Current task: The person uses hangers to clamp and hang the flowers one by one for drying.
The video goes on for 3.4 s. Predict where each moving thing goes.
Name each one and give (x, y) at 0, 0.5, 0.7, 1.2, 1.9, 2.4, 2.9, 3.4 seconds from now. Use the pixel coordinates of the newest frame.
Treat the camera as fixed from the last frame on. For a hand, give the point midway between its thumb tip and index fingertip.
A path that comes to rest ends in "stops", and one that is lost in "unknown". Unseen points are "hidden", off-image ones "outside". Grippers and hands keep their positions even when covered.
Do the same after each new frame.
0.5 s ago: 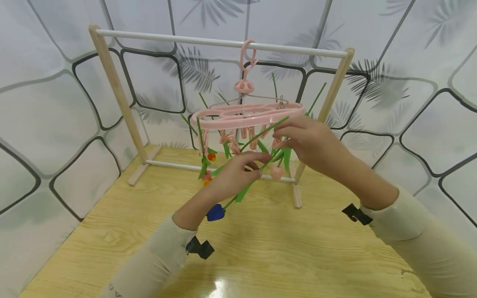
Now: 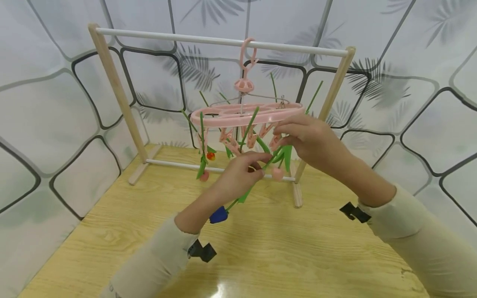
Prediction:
blue artificial tulip: (242, 194) (244, 193) (243, 191) (240, 187) (242, 182) (242, 181) (242, 181) (246, 183)
left hand: (269, 163) (270, 160) (270, 159) (268, 156) (270, 150) stops

